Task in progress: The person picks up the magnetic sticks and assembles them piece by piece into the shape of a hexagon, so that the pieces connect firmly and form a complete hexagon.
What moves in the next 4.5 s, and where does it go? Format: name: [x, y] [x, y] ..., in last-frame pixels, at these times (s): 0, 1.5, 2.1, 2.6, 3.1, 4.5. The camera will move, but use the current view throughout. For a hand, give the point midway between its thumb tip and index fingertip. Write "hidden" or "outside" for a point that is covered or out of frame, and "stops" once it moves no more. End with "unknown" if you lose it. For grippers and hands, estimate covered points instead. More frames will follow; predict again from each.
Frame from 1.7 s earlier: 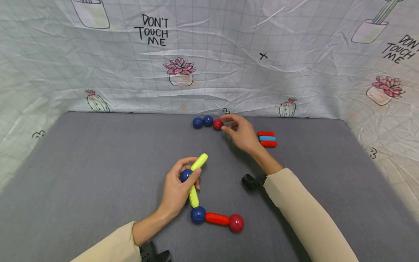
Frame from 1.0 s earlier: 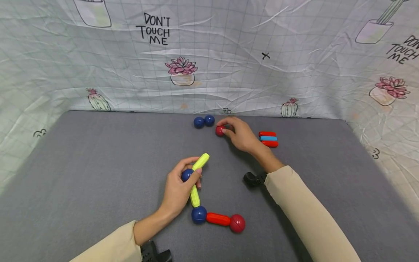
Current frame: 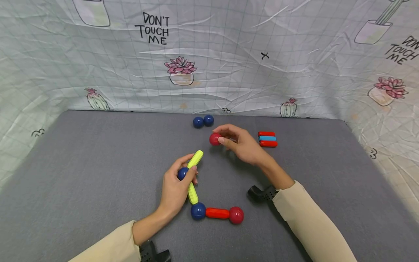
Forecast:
magnetic stick and ball assembly: [192, 194] [195, 201] [197, 202] [196, 203] [197, 206] [198, 206]
red magnetic ball: [215, 139] [200, 151] [198, 151] [196, 152] [194, 155] [194, 156]
right hand: [215, 137] [198, 147] [194, 147] [225, 140] [272, 146] [270, 150]

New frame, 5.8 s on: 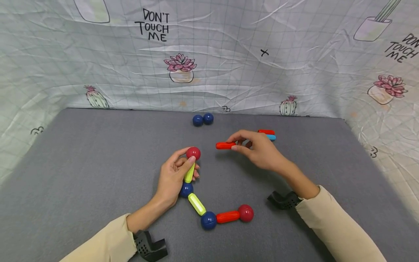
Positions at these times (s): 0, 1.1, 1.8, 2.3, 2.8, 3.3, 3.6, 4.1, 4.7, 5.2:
red magnetic ball: [193, 154] [190, 156] [175, 163] stops
red magnetic stick: [225, 146] [206, 152] [188, 152] stops
blue magnetic ball: [208, 119] [208, 119] [208, 119] [208, 119] [208, 119] [212, 124] [214, 130] [217, 135] [211, 142] [206, 143]
right hand: [229, 146] [210, 149] [192, 149] [197, 132] [204, 122] [208, 124] [211, 131] [216, 136] [208, 144] [204, 146]

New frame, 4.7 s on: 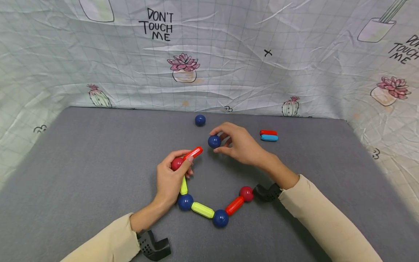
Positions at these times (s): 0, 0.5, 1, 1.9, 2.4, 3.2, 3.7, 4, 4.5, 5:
magnetic stick and ball assembly: [203, 210] [203, 210] [203, 210] [206, 214] [205, 214] [207, 218] stops
red magnetic ball: [177, 164] [178, 164] [178, 164] [179, 166] [178, 167] [180, 175] [176, 179] stops
red magnetic stick: [194, 154] [194, 153] [195, 154] [195, 155] [193, 157] [192, 161] [190, 165] [188, 165] stops
blue magnetic ball: [214, 142] [210, 143] [207, 145] [208, 146] [206, 147] [203, 149] [202, 152] [201, 153] [198, 151] [199, 150]
light blue magnetic stick: [270, 138] [270, 138] [270, 138] [270, 138] [270, 138] [270, 138] [270, 137] [270, 138] [268, 138] [242, 140]
right hand: [211, 144] [207, 146] [204, 147] [213, 144] [253, 138] [271, 139] [271, 138] [271, 139] [268, 139] [241, 143]

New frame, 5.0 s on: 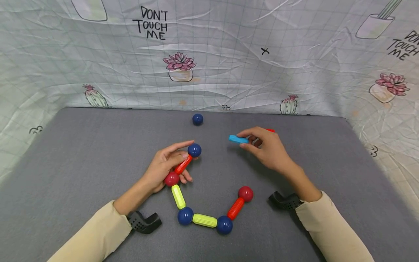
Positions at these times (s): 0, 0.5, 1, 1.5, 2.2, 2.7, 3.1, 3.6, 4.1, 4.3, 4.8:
red magnetic ball: [172, 179] [172, 179] [172, 179] [172, 179] [164, 192] [163, 192] [163, 193] [163, 195] stops
red magnetic stick: [183, 164] [184, 165] [184, 166] [184, 167] [172, 177] [171, 177] [170, 178] stops
blue magnetic ball: [194, 150] [194, 150] [194, 150] [194, 151] [180, 156] [178, 155] stops
light blue magnetic stick: [238, 140] [219, 149] [212, 151] [210, 152] [195, 152] [193, 151] [193, 152] [192, 153] stops
blue magnetic ball: [198, 119] [198, 119] [198, 119] [198, 119] [198, 119] [198, 119] [198, 119] [198, 119] [199, 125] [203, 129] [213, 131]
right hand: [239, 143] [219, 152] [212, 153] [210, 153] [197, 151] [194, 149] [202, 125] [195, 121] [197, 125] [198, 130] [209, 134]

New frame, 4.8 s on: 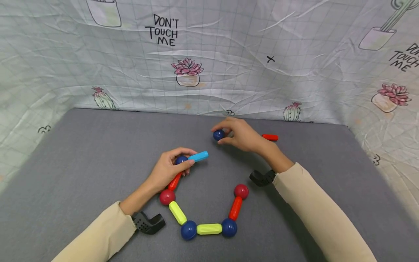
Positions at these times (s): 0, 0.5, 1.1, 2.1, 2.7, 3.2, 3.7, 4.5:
blue magnetic ball: [219, 135] [222, 141] [219, 148] [214, 151] [212, 152] [213, 154] stops
right hand: [214, 138] [220, 144] [214, 152] [210, 156] [210, 153] [248, 139] [269, 137] [268, 137]

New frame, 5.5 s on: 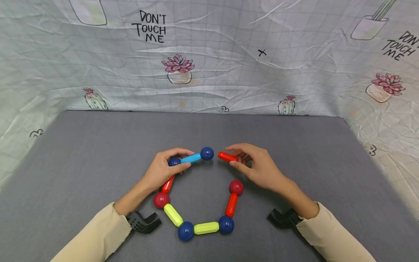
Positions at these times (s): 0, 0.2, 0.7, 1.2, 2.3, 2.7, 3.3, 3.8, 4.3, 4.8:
magnetic stick and ball assembly: [206, 228] [206, 227] [207, 228] [207, 228] [211, 226] [231, 213] [242, 195] [243, 195] [241, 197] [240, 196]
red magnetic ball: [162, 200] [162, 200] [161, 200] [162, 200] [165, 202] [179, 209] [196, 215] [199, 219] [196, 219] [195, 217]
red magnetic stick: [168, 184] [168, 184] [168, 185] [168, 185] [171, 187] [179, 190] [187, 197] stops
blue magnetic ball: [174, 162] [174, 162] [175, 162] [175, 162] [178, 164] [178, 168] [180, 183] stops
light blue magnetic stick: [191, 159] [191, 158] [192, 160] [193, 162] [195, 164] [194, 163] [192, 165] [191, 171] [189, 170] [189, 168]
blue magnetic ball: [207, 154] [207, 154] [208, 157] [209, 160] [212, 163] [209, 158] [202, 156] [200, 160] [198, 159] [197, 157]
red magnetic stick: [228, 157] [226, 160] [222, 165] [222, 170] [224, 172] [224, 163] [217, 155] [215, 157] stops
left hand: [190, 161] [190, 161] [190, 161] [191, 163] [194, 165] [194, 163] [189, 169] [187, 176] [186, 174] [185, 172]
right hand: [227, 158] [224, 160] [221, 164] [221, 168] [221, 170] [221, 160] [215, 152] [237, 167] [237, 172] [235, 170]

